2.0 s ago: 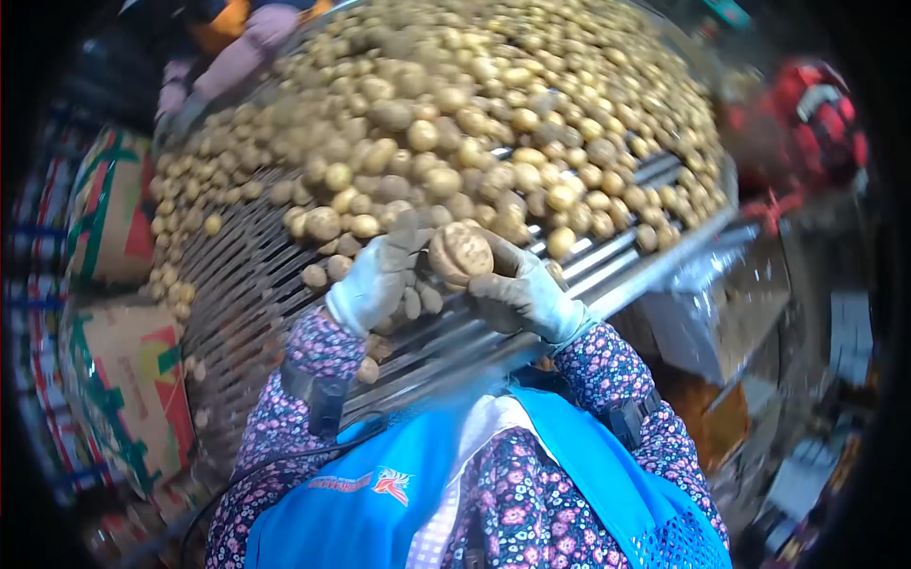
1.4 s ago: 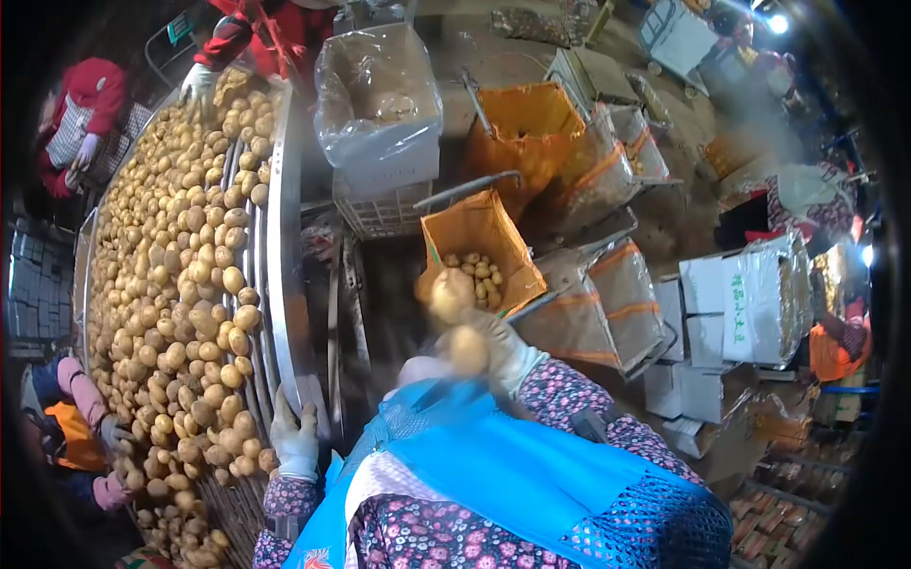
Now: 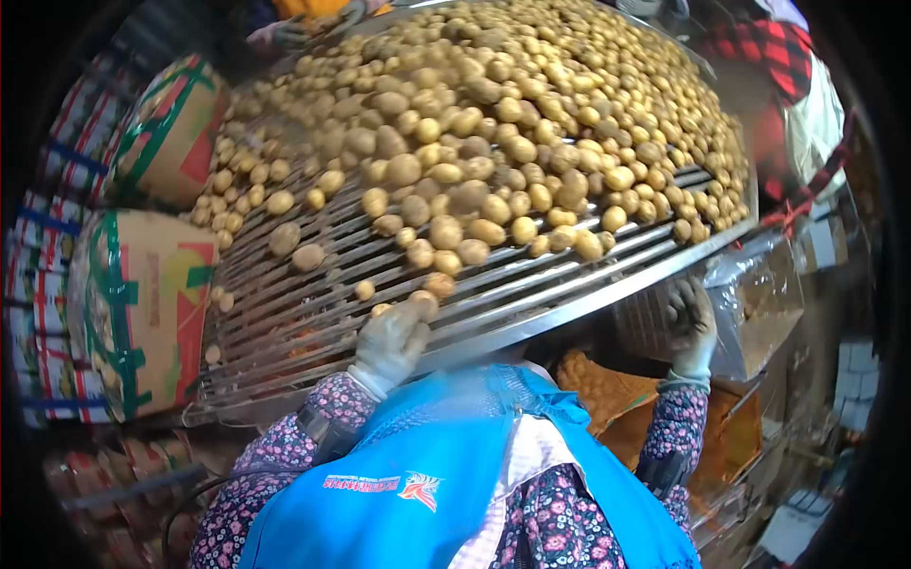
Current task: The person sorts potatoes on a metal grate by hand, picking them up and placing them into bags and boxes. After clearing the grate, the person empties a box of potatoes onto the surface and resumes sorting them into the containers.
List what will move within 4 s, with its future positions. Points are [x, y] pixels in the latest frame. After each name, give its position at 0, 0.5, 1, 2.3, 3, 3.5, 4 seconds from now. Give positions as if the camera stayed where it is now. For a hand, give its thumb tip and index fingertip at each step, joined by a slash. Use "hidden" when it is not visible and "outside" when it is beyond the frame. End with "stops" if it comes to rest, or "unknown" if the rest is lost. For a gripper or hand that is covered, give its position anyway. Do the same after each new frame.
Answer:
handful of brown potatoes: hidden hidden [469, 80] [518, 36] [610, 319] [751, 434] hidden
left hand: [426, 334]/[431, 308] [383, 258]/[374, 224] [388, 214]/[381, 194] [348, 172]/[358, 170] [529, 273]/[544, 251] [508, 336]/[532, 304] [442, 308]/[451, 287]
right hand: [695, 299]/[690, 285] [458, 234]/[459, 178] [460, 103]/[458, 79] [514, 53]/[515, 42] [627, 339]/[606, 292] [757, 439]/[749, 429] [674, 287]/[666, 273]

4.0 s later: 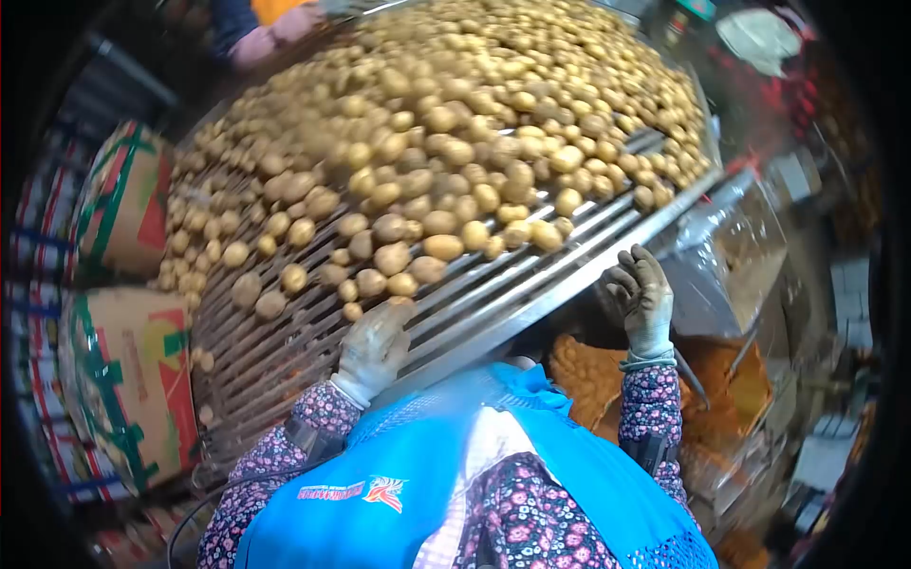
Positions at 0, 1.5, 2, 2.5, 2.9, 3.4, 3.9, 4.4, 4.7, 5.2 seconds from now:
left hand: [404, 334]/[408, 311] [385, 127]/[371, 109] [323, 234]/[323, 206] [269, 266]/[260, 249] [323, 248]/[316, 225] [317, 232]/[309, 214] [308, 254]/[302, 239] [292, 194]/[305, 172] [247, 219]/[258, 195] [310, 229]/[310, 192]
right hand: [643, 262]/[633, 249] [498, 253]/[491, 237] [415, 217]/[426, 201] [456, 206]/[460, 187] [480, 199]/[479, 173] [629, 471]/[625, 465] [638, 400]/[634, 379] [466, 274]/[459, 256] [449, 267]/[444, 254] [443, 257]/[432, 250]

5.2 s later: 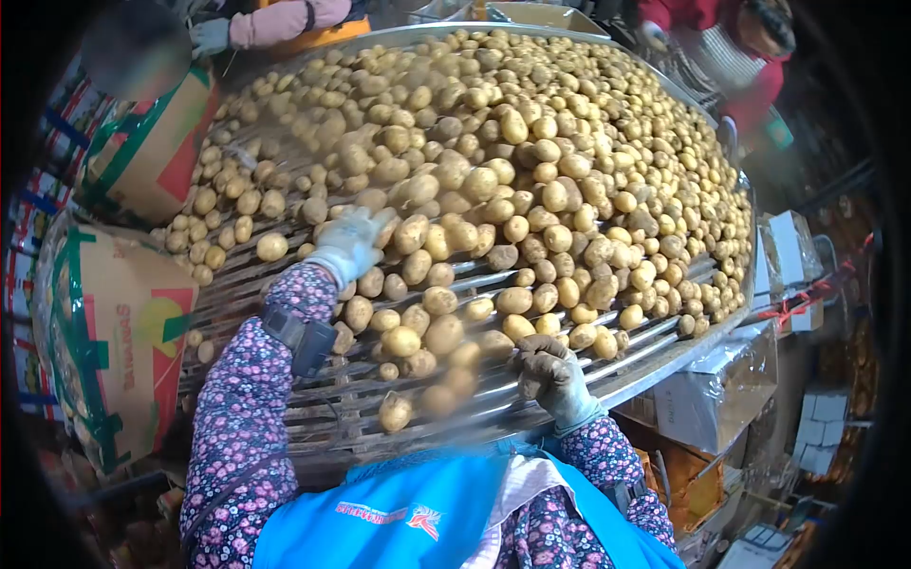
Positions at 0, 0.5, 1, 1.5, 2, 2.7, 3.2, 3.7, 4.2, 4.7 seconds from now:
handful of large muddy potatoes: hidden [524, 364] [559, 341] [559, 360] [541, 361] [541, 389] [623, 372] [623, 371] [620, 364] [622, 362]
left hand: [376, 257]/[387, 214] [529, 273]/[527, 227] [564, 142]/[548, 120] [417, 199]/[415, 173] [239, 320]/[224, 305] [499, 380]/[499, 331] [581, 221]/[595, 200] [480, 180]/[469, 168] [405, 271]/[396, 235] [580, 259]/[573, 220]
right hand: [534, 356]/[520, 341] [533, 361]/[506, 338] [590, 338]/[536, 332] [592, 357]/[538, 320] [573, 351]/[523, 323] [584, 379]/[513, 351] [666, 386]/[626, 339] [663, 392]/[626, 342] [666, 381]/[627, 336] [647, 376]/[631, 343]

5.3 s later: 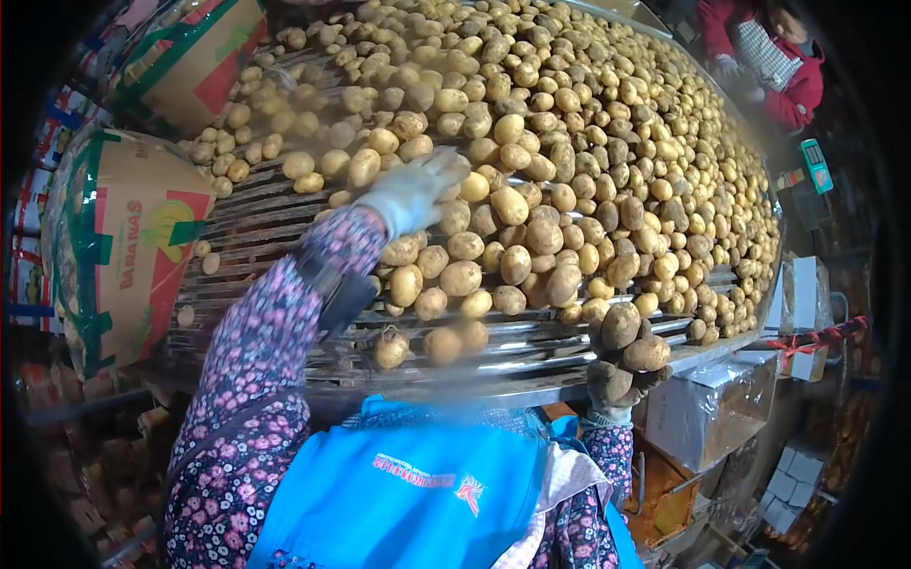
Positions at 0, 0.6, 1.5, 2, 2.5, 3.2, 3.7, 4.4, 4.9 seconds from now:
handful of large muddy potatoes: [626, 349] [626, 347] [626, 346] [626, 344] [644, 393] [676, 535] [691, 506] hidden hidden
handful of yellow potatoes: hidden hidden [455, 138] [462, 207] [516, 257] [611, 356] [727, 423] hidden hidden
left hand: [447, 197]/[459, 168] [491, 177]/[489, 172] [455, 137]/[474, 132] [443, 247]/[464, 214] [395, 264]/[418, 219] [627, 331]/[624, 345] [747, 404]/[732, 423] [731, 329]/[728, 328] [380, 279]/[387, 279]
right hand: [670, 372]/[643, 318] [670, 370]/[643, 317] [665, 369]/[642, 318] [669, 368]/[639, 315] [645, 389]/[640, 352] [680, 555]/[682, 535] [660, 502]/[657, 488] [681, 492]/[677, 475] [688, 392]/[679, 376]

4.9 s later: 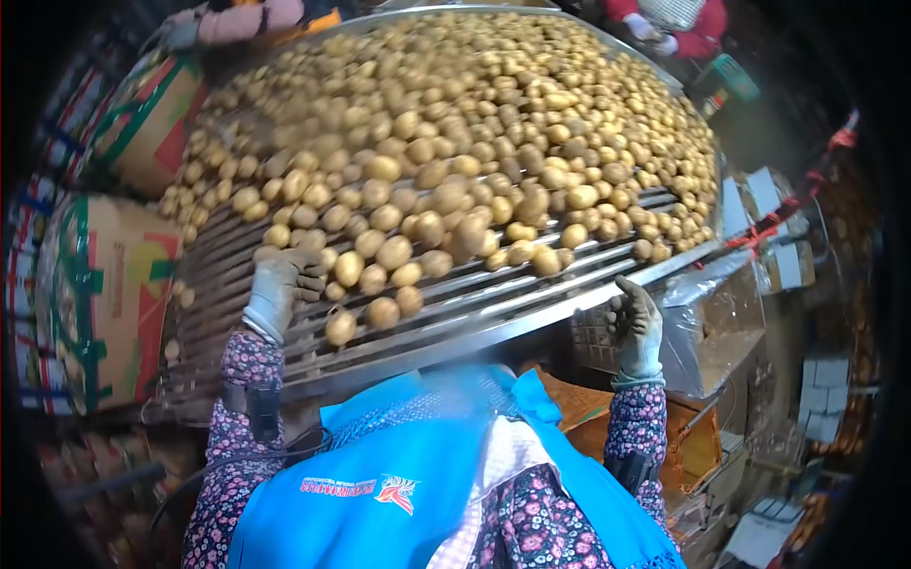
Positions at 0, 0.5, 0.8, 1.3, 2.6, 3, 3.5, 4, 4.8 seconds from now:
handful of yellow and brown potatoes: hidden hidden hidden hidden [338, 177] [323, 170] [379, 156] [556, 272] hidden
handful of round potatoes: hidden hidden hidden [450, 182] [489, 227] [426, 228] [468, 194] [586, 311] hidden
left hand: [309, 252]/[318, 256] [351, 293]/[344, 263] [440, 239]/[437, 215] [324, 214]/[331, 201] [349, 191]/[342, 174] [282, 151]/[325, 147] [348, 126]/[401, 133] [568, 245]/[575, 251] [697, 306]/[698, 302]
right hand: [632, 292]/[620, 282] [468, 252]/[465, 210] [471, 235]/[472, 204] [443, 214]/[438, 183] [483, 234]/[484, 207] [423, 243]/[425, 215] [488, 181]/[456, 180] [624, 308]/[588, 291] [714, 363]/[711, 355]

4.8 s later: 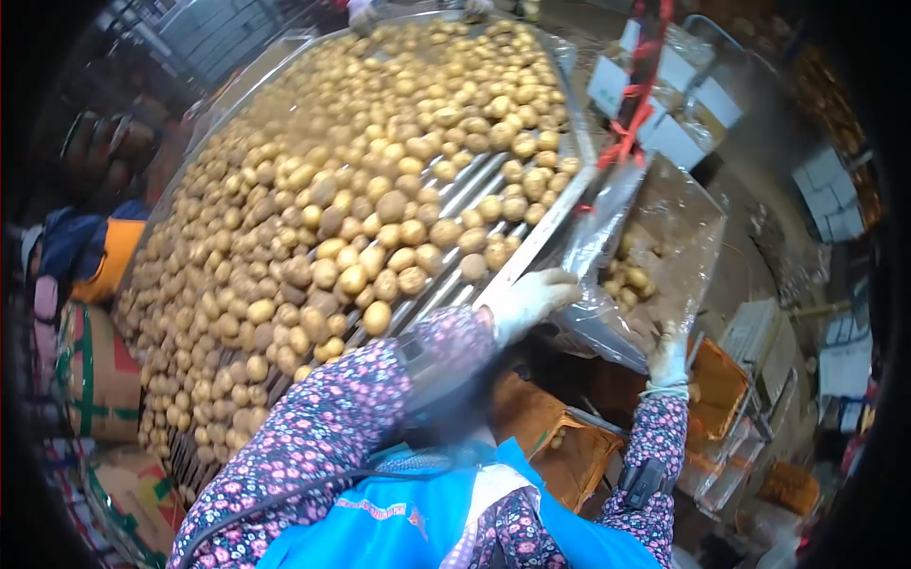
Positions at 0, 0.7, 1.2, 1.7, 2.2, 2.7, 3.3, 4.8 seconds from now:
handful of oval potatoes: hidden hidden hidden [317, 191] [431, 155] [394, 218] [644, 260] hidden
left hand: [572, 302]/[580, 286] [271, 413]/[296, 404] [267, 391]/[291, 388] [270, 389]/[288, 380] [265, 378]/[288, 369] [292, 354]/[301, 336] [328, 274]/[330, 262] [202, 389]/[210, 364]
right hand: [665, 318]/[661, 302] [488, 156]/[489, 131] [490, 153]/[498, 120] [331, 190]/[314, 185] [427, 152]/[422, 141] [381, 230]/[389, 215] [641, 257]/[656, 238] [314, 318]/[299, 307]

